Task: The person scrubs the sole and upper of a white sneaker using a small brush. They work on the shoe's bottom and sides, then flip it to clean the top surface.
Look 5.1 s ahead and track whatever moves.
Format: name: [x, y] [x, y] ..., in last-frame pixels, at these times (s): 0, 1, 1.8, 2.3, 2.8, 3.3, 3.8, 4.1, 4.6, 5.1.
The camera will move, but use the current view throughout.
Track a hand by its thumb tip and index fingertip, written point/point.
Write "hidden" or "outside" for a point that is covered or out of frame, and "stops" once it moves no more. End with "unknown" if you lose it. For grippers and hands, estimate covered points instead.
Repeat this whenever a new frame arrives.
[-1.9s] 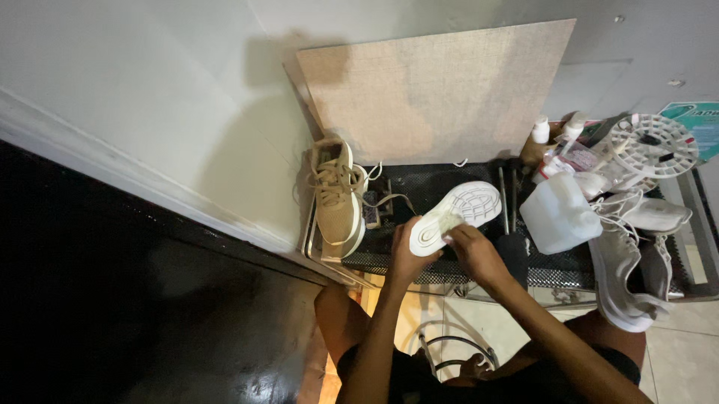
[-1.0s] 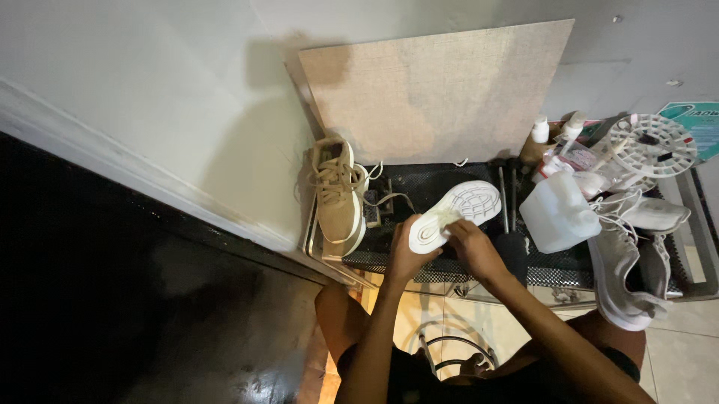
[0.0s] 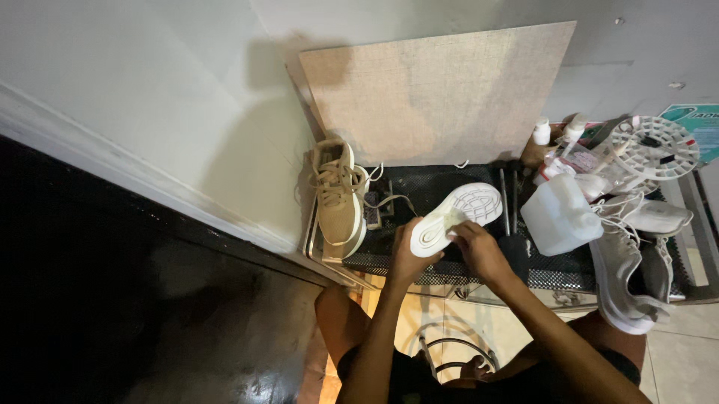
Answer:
small white scrubbing pad: [452, 233] [452, 231] [447, 231] [444, 225] [446, 230] [447, 233] [449, 218] [470, 219] stops
right hand: [454, 240]/[447, 234] [456, 238]/[448, 233] [450, 237]/[444, 232] [448, 231]/[441, 225] [453, 237]/[444, 230] [452, 240]/[446, 233] [452, 223]/[446, 217] [467, 220]/[467, 210] [469, 209]/[466, 206] [458, 223]/[463, 212]

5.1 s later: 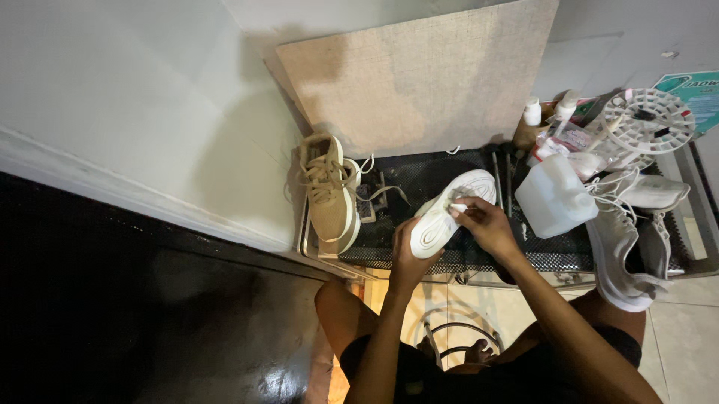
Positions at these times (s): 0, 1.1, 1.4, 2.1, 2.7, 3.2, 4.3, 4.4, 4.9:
small white scrubbing pad: [458, 208] [447, 209] [448, 213] [442, 224] [441, 229] [444, 224] stops
left hand: [443, 252]/[419, 219] [439, 244]/[412, 209] stops
right hand: [450, 213]/[454, 201] [448, 215]/[444, 205] [450, 214]/[445, 208] [445, 229]/[439, 224] [438, 232]/[437, 229] [445, 230]/[439, 224] stops

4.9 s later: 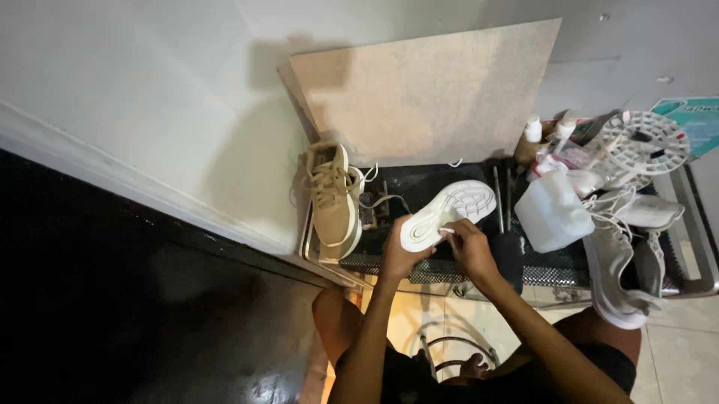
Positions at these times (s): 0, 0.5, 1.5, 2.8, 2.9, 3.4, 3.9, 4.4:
small white scrubbing pad: [446, 230] [445, 232] [447, 229] [438, 240] [434, 242] [438, 235] [440, 228] [437, 227]
right hand: [442, 233]/[441, 229] [443, 236]/[442, 231] [446, 234]/[447, 229] [438, 243]/[436, 242] [434, 246]/[430, 244] [438, 240]/[435, 234] [442, 233]/[435, 225] [438, 229]/[432, 225]

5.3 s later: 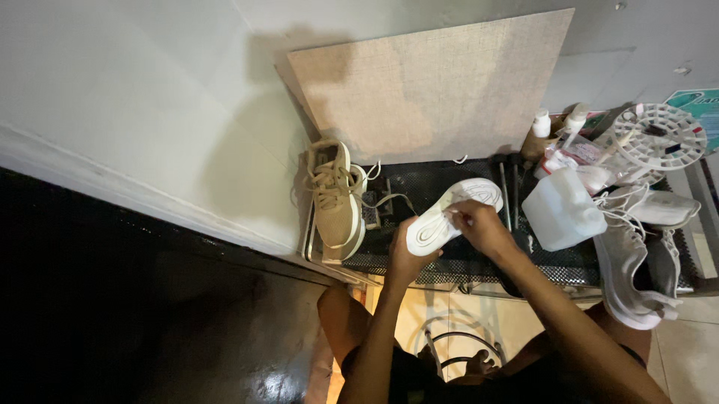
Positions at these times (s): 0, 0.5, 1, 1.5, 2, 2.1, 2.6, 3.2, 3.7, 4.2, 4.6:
small white scrubbing pad: [448, 214] [448, 216] [455, 216] [453, 216] [454, 217] [454, 218] [453, 225] [456, 227] [453, 216] [458, 232] [455, 229]
right hand: [452, 215]/[447, 208] [451, 221]/[446, 215] [454, 222]/[450, 210] [453, 224]/[449, 211] [448, 224]/[454, 215] [449, 225]/[456, 217] [450, 229]/[456, 224] [450, 231]/[455, 224] [448, 221]/[454, 214] [451, 236]/[458, 231] [450, 233]/[455, 227]

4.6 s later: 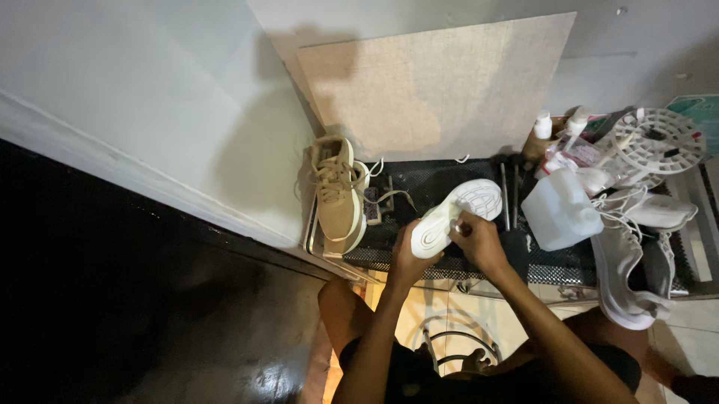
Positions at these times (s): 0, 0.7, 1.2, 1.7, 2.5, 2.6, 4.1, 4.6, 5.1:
small white scrubbing pad: [457, 228] [459, 235] [460, 224] [457, 219] [456, 217] [456, 219] [442, 219] [440, 217] [448, 226]
right hand: [452, 232]/[457, 226] [451, 238]/[458, 233] [454, 227]/[462, 221] [453, 222]/[459, 218] [452, 219]/[454, 217] [452, 223]/[454, 218] [442, 223]/[438, 214] [438, 222]/[435, 214] [449, 232]/[445, 223]

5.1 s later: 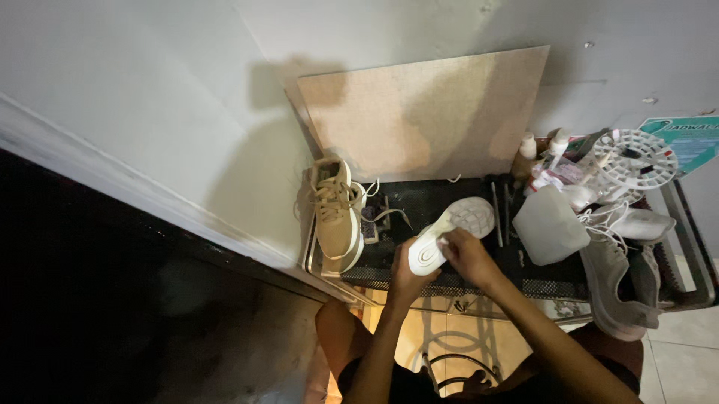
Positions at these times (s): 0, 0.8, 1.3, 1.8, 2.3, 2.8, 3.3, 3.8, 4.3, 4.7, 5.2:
small white scrubbing pad: [443, 240] [457, 257] [455, 259] [455, 238] [456, 238] [455, 238] [456, 236] [458, 242] [459, 245] [454, 240] [450, 245]
right hand: [444, 246]/[439, 237] [455, 257]/[450, 243] [450, 259]/[446, 246] [450, 243]/[450, 232] [450, 242]/[450, 232] [452, 243]/[452, 230] [456, 240]/[451, 229] [453, 246]/[451, 237] [453, 250]/[453, 244] [450, 242]/[451, 236] [448, 245]/[451, 243]

